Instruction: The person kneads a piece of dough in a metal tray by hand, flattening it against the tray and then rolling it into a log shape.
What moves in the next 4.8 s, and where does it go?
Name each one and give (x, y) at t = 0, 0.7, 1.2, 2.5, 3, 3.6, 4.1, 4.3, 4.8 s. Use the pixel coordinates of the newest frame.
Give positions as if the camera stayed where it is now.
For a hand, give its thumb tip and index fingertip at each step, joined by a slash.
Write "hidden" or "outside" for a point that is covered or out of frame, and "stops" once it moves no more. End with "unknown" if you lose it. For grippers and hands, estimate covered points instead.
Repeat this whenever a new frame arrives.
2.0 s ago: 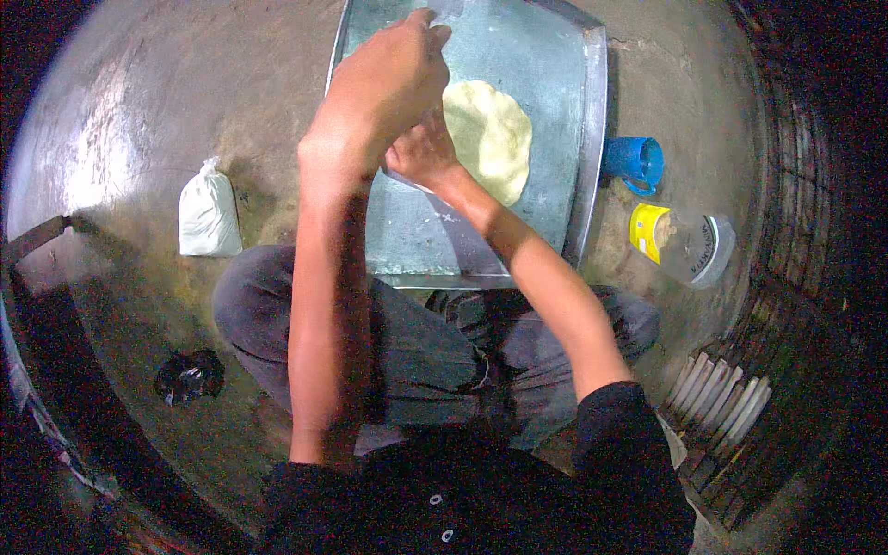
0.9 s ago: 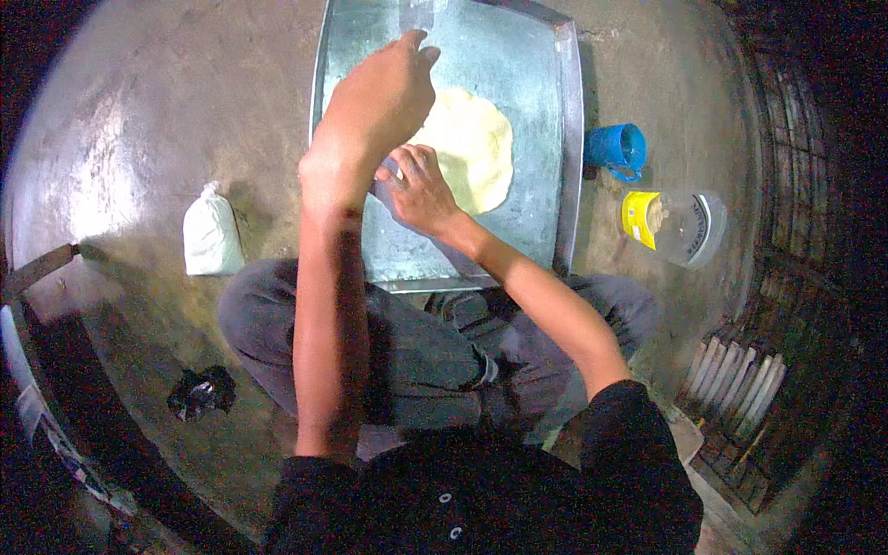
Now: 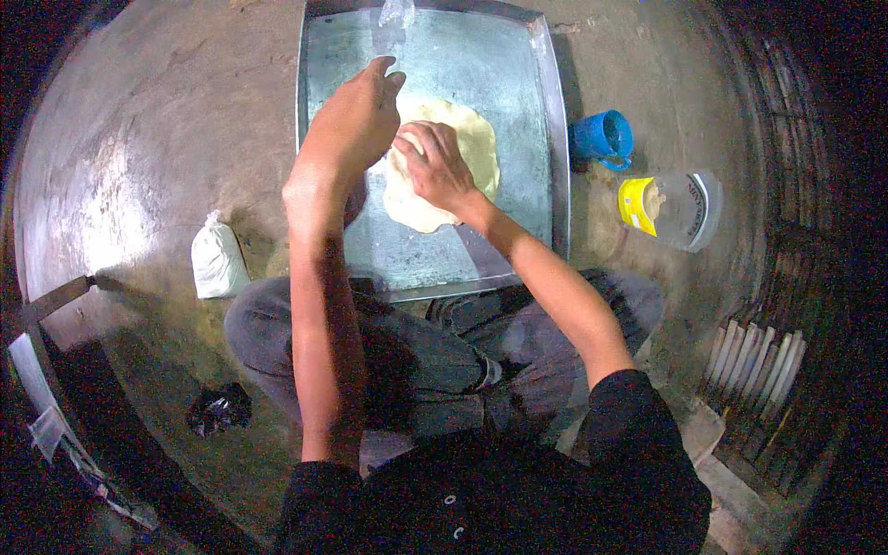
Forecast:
left hand: (392, 86)/(385, 65) (407, 81)/(395, 66) (393, 91)/(383, 78) (415, 98)/(406, 82) (429, 99)/(419, 83) (417, 107)/(408, 96) (439, 124)/(428, 98) (462, 168)/(454, 129) (466, 185)/(454, 139)
right hand: (403, 161)/(390, 132) (418, 169)/(412, 137) (388, 193)/(367, 168) (441, 151)/(439, 122) (449, 171)/(445, 142) (430, 193)/(418, 169) (457, 121)/(464, 98) (465, 129)/(469, 102) (486, 127)/(494, 101)

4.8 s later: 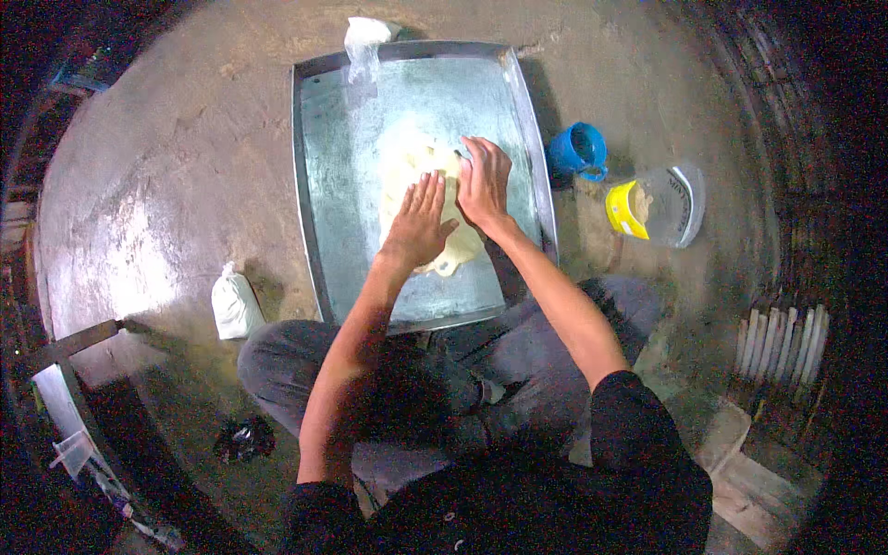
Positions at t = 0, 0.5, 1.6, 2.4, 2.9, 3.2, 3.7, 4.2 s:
left hand: (454, 220)/(438, 178) (446, 215)/(426, 176) (435, 210)/(400, 159) (469, 249)/(434, 191) (467, 248)/(434, 192) unknown
right hand: (464, 162)/(467, 137) (436, 147)/(440, 121) (429, 137)/(425, 114) (429, 108)/(419, 87) (436, 124)/(433, 102) (444, 108)/(441, 88) (432, 103)/(434, 81) (390, 116)/(373, 94)

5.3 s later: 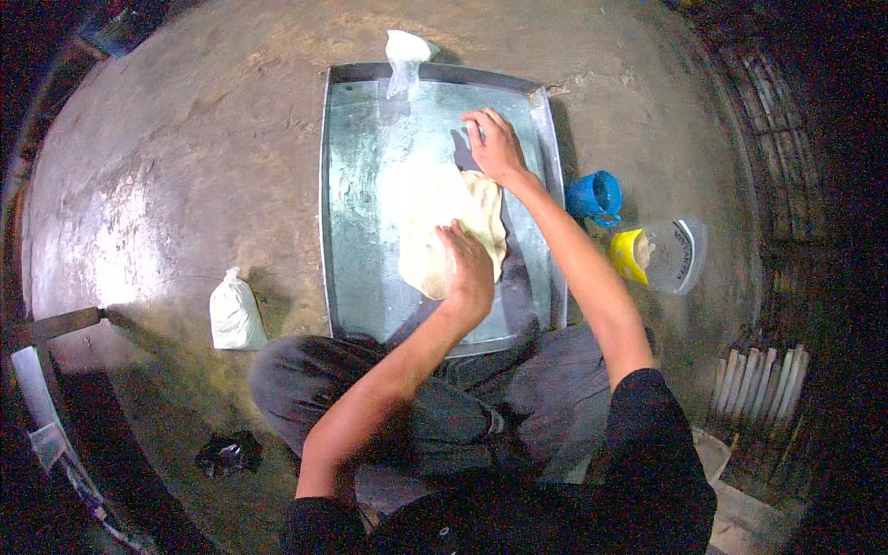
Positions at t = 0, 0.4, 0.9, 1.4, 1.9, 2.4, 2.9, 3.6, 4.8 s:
pale yellow dough: (451, 229) (451, 230) (449, 231) (451, 244) (451, 250) (447, 250) (447, 260) (443, 262) (464, 264)
left hand: (479, 268)/(462, 231) (441, 213)/(427, 170) (437, 202)/(426, 165) (433, 199)/(429, 162) (444, 217)/(447, 208) (439, 222)/(446, 194) (448, 245)/(450, 221) (433, 271)/(429, 244) (452, 276)/(453, 250)
right hand: (471, 127)/(466, 118) (485, 188)/(480, 168) (473, 182)/(478, 174) (473, 198)/(470, 195) (468, 231)/(466, 212) (468, 229)/(464, 203) (465, 244)/(462, 224) (447, 274)/(449, 255) (471, 281)/(470, 247)

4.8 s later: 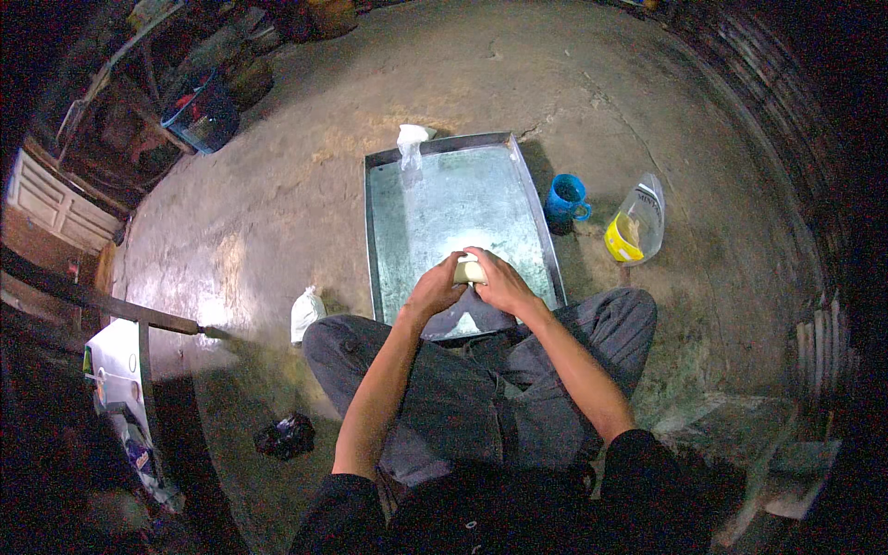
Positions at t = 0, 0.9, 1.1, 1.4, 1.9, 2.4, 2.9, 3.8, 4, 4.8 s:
pale yellow dough: (470, 271) (475, 271) (476, 275) (488, 254) (496, 257) (484, 258) (469, 262) (476, 250) (481, 255) (472, 254)
left hand: (465, 283)/(462, 264) (473, 274)/(462, 274) (468, 270)/(465, 281) (476, 255)/(479, 263) (496, 281)/(484, 277) (485, 251)/(481, 251) (465, 242)/(460, 247) (476, 248)/(467, 227) (482, 260)/(473, 230) (454, 229)/(474, 247)
right hand: (477, 281)/(468, 254) (480, 282)/(482, 271) (491, 256)/(492, 258) (502, 224)/(479, 231) (500, 225)/(482, 229) (493, 232)/(482, 222) (472, 249)/(466, 249) (484, 248)/(483, 239) (487, 241)/(483, 241) (482, 273)/(466, 242)

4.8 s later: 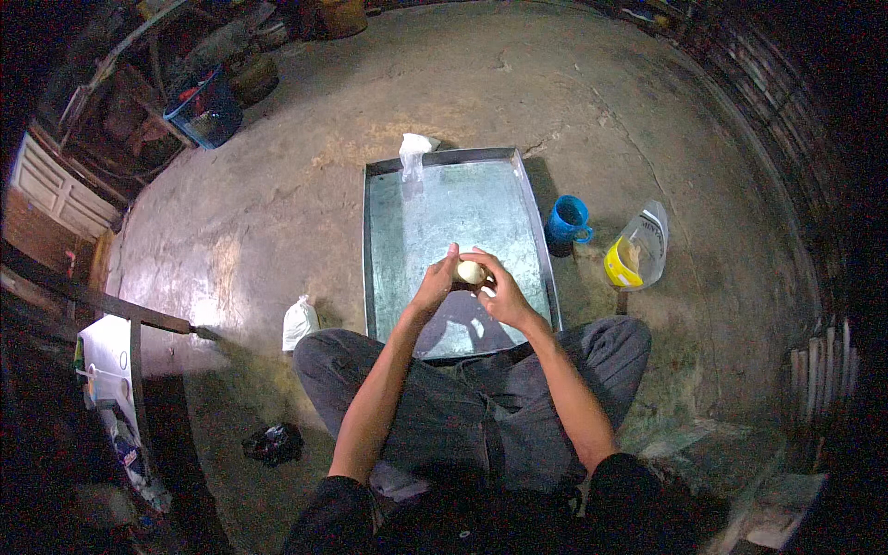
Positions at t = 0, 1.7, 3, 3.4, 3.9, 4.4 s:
pale yellow dough: (470, 272) (478, 280) (462, 295) (460, 285) (476, 296) (483, 283)
left hand: (454, 246)/(473, 264) (467, 278)/(470, 273) (436, 262)/(455, 289) (427, 265)/(449, 278) (464, 270)/(466, 282) (467, 264)/(466, 270)
right hand: (480, 292)/(465, 260) (492, 250)/(485, 267) (470, 280)/(462, 278) (475, 269)/(465, 273) (477, 272)/(475, 274) (491, 255)/(481, 275)

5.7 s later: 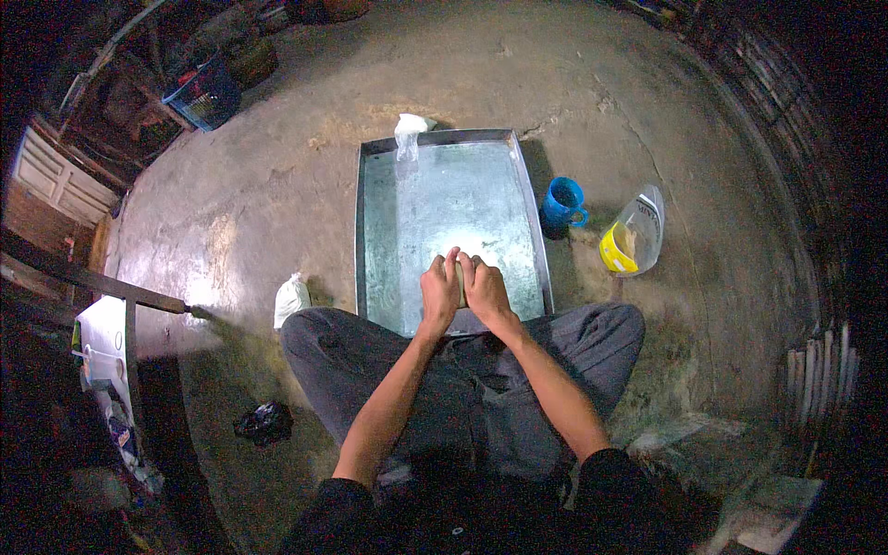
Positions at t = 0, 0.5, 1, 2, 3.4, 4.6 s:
pale yellow dough: (461, 282) (463, 279) (449, 268) (449, 271) (439, 270) (467, 267)
left hand: (452, 252)/(452, 261) (442, 248)/(451, 266) (411, 244)/(436, 258) (428, 244)/(440, 252) (425, 236)/(409, 251) (425, 224)/(465, 223)
right hand: (462, 265)/(461, 255) (471, 249)/(469, 265) (485, 242)/(476, 247) (435, 286)/(440, 296) (440, 283)/(443, 287) (453, 259)/(459, 257)

